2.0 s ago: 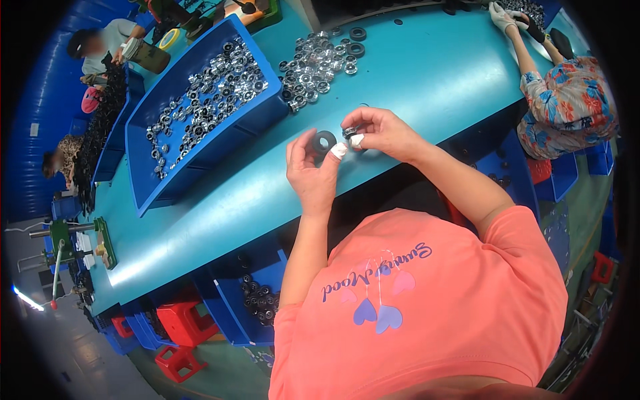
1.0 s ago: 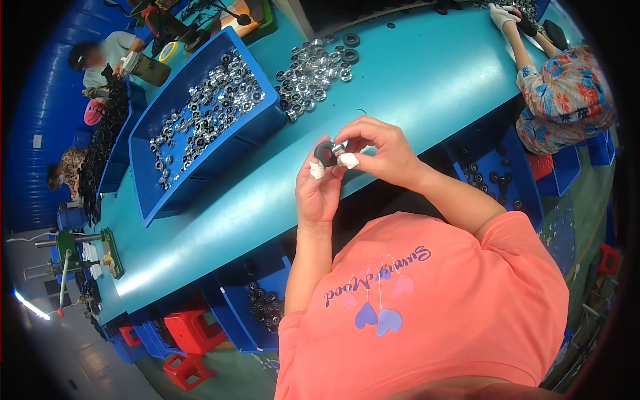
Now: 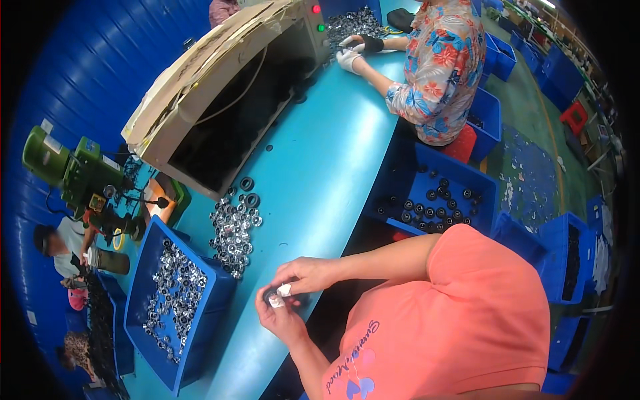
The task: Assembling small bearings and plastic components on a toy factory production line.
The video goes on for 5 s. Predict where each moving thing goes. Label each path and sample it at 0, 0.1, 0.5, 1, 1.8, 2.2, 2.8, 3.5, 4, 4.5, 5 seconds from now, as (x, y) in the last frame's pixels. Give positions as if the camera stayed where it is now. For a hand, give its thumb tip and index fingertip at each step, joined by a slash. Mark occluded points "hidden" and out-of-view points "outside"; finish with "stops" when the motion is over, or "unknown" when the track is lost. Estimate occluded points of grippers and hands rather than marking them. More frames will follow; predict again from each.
black rubber toy tire: (271, 296) (270, 298) (271, 291) (275, 289) (278, 288) (272, 292) (271, 289) (269, 392) hidden hidden hidden
chrome wheel hub: hidden hidden hidden (276, 288) (278, 288) (272, 292) (271, 289) (269, 392) hidden hidden hidden
black rubber toy tire: (247, 184) (247, 184) (247, 184) (247, 184) (247, 184) (247, 184) (247, 184) (247, 184) (237, 184) (250, 231) (274, 297)
chrome wheel hub: hidden hidden hidden hidden hidden hidden hidden hidden hidden (231, 190) (243, 270)
left hand: (271, 295)/(267, 287) (270, 296)/(267, 289) (267, 293)/(263, 282) (285, 290)/(265, 277) (289, 289)/(270, 278) (289, 290)/(265, 280) (276, 292)/(263, 279) (281, 388)/(260, 384) (276, 347)/(263, 341) (288, 294)/(273, 283) (265, 309)/(259, 288)
right hand: (284, 296)/(273, 292) (283, 300)/(275, 298) (280, 293)/(273, 291) (281, 283)/(272, 281) (281, 288)/(275, 282) (276, 282)/(269, 281) (275, 283)/(269, 282) (256, 219)/(251, 213) (236, 190)/(230, 181) (235, 200)/(230, 189) (249, 277)/(238, 267)

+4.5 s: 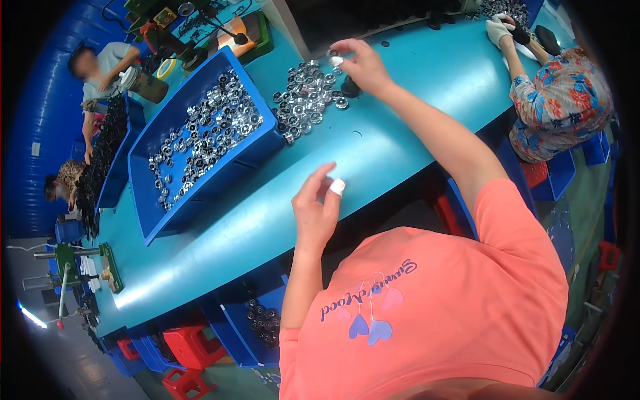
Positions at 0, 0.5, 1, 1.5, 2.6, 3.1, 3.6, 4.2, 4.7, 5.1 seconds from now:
black rubber toy tire: (327, 104) (319, 180) (311, 184) (314, 189) (315, 187) (318, 188) (312, 194) (310, 186) (321, 183) (305, 202)
chrome wheel hub: (333, 54) (306, 134) (336, 155) (333, 175) (326, 184) (328, 192) (314, 196) (311, 199) (308, 201) (306, 203)
left hand: (339, 184)/(330, 165) (306, 187)/(309, 163) (300, 195)/(303, 169) (325, 194)/(302, 180) (308, 197)/(311, 174) (323, 196)/(322, 175) (315, 193)/(310, 181) (312, 188)/(307, 172) (330, 195)/(313, 170) (316, 213)/(293, 193)
right hand: (332, 65)/(331, 53) (309, 144)/(302, 128) (341, 162)/(328, 150) (338, 179)/(324, 172) (340, 192)/(320, 179) (335, 196)/(325, 185) (327, 199)/(314, 190) (326, 190)/(312, 180) (324, 187)/(317, 179) (320, 177)/(312, 177)

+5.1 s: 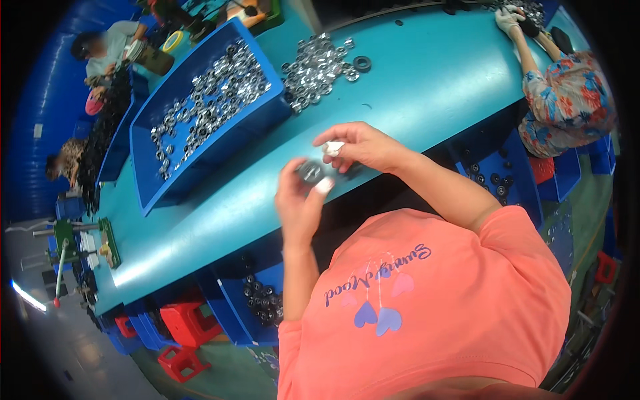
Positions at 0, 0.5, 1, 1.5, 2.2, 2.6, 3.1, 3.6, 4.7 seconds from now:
black rubber toy tire: (362, 64) (362, 64) (364, 63) (323, 153) (316, 166) (317, 172) (322, 166) (331, 167) (327, 171)
chrome wheel hub: hidden hidden hidden (344, 156) (347, 143) (346, 149) (344, 153) (344, 160) (330, 174)
left hand: (320, 184)/(298, 163) (241, 291)/(223, 283) (328, 189)/(326, 174) (309, 156)/(328, 136) (313, 172)/(316, 149) (341, 174)/(315, 159) (336, 176)/(317, 152) (337, 180)/(325, 149) (332, 174)/(328, 156)
right hand: (328, 146)/(319, 147) (352, 46)/(348, 36) (374, 75)/(368, 66) (343, 167)/(334, 157) (351, 153)/(336, 139) (352, 160)/(337, 144) (348, 166)/(337, 147) (348, 172)/(341, 152) (345, 176)/(330, 159)

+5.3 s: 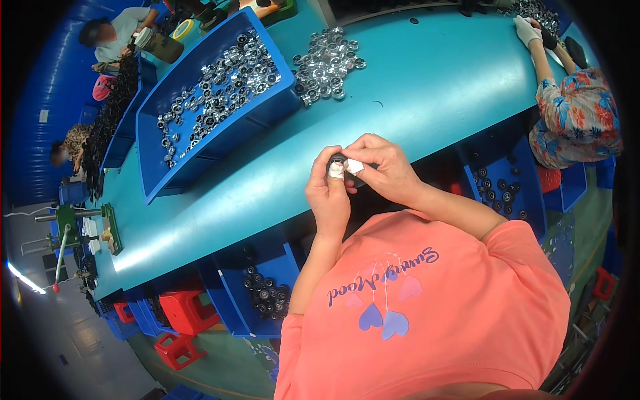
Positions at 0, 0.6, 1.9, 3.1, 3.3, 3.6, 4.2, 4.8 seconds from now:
left hand: (339, 164)/(338, 149) (354, 171)/(335, 140) (411, 151)/(427, 141) (398, 153)/(409, 146) (397, 154)/(408, 150) (393, 153)/(402, 157) (403, 164)/(412, 147) (408, 145)/(421, 138)
right hand: (353, 166)/(341, 154) (342, 163)/(336, 154) (347, 11)/(339, 1) outside outside outside outside outside

